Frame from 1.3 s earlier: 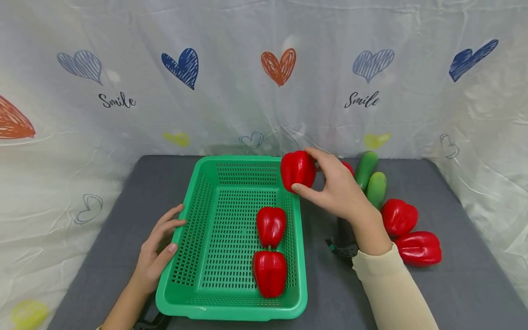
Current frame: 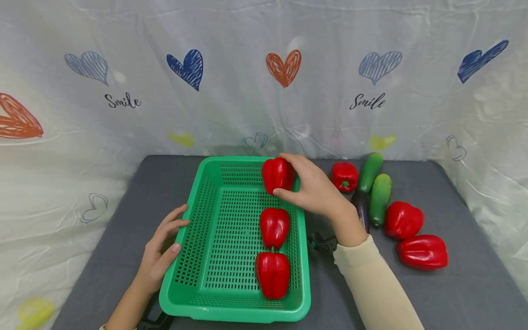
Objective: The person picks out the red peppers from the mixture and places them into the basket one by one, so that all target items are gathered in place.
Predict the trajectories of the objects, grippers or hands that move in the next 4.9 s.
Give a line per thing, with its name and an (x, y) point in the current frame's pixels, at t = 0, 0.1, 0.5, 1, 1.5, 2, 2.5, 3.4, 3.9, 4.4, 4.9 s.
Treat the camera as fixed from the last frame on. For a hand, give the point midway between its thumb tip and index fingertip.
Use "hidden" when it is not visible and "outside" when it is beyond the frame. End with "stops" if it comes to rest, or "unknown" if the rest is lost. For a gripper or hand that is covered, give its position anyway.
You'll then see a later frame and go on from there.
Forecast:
red bell pepper: (278, 176) (277, 176) (274, 179) (273, 181) (273, 184) (273, 187) (273, 190) (272, 192) stops
right hand: (275, 174) (274, 174) (270, 176) (268, 179) (267, 182) (267, 186) (266, 188) stops

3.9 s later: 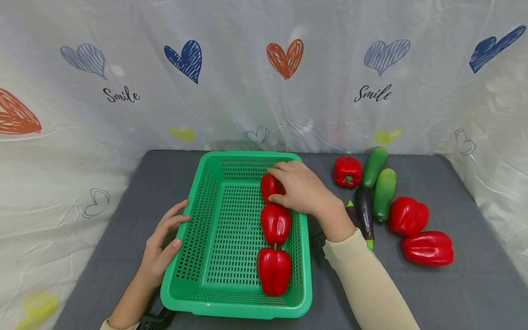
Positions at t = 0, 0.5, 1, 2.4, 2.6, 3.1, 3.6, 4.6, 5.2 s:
right hand: (267, 185) (267, 186) (266, 185) (268, 179) (273, 175) (297, 162) (332, 153) (342, 162) (340, 168)

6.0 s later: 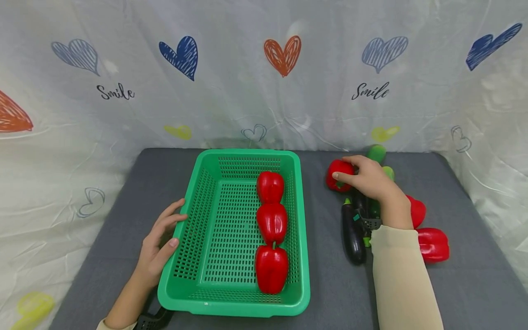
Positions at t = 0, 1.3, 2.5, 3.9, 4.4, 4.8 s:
red bell pepper: (341, 176) (332, 163) (310, 169) (270, 192) (258, 205) (250, 213)
right hand: (337, 166) (327, 156) (303, 167) (260, 194) (246, 208) (240, 215)

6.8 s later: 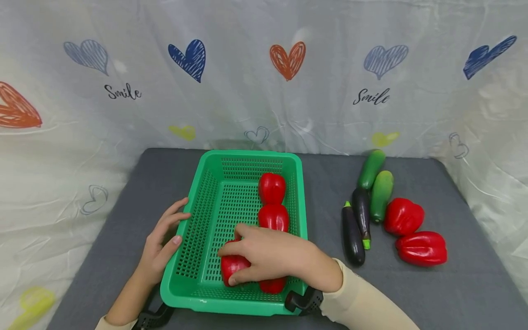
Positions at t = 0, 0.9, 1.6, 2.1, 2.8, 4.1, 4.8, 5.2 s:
right hand: (223, 271) (225, 267) (225, 267) (224, 265) (226, 269) (229, 263) (237, 243) (256, 227)

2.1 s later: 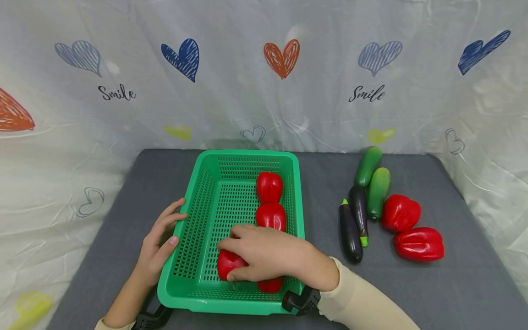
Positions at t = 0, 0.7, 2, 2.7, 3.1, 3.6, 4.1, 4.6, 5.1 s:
right hand: (222, 265) (223, 269) (226, 263) (234, 243) (252, 227) (279, 209) (305, 207) (334, 204) (357, 210)

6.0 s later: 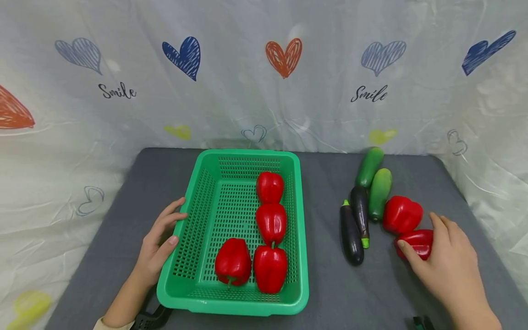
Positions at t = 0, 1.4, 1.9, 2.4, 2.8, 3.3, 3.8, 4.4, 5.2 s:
red bell pepper: (419, 246) (419, 245) (424, 243) (428, 238) (428, 233) (426, 228) (419, 219) (409, 210) (388, 200)
right hand: (415, 231) (422, 245) (427, 244) (432, 240) (432, 235) (429, 229) (421, 220) (411, 210) (389, 198)

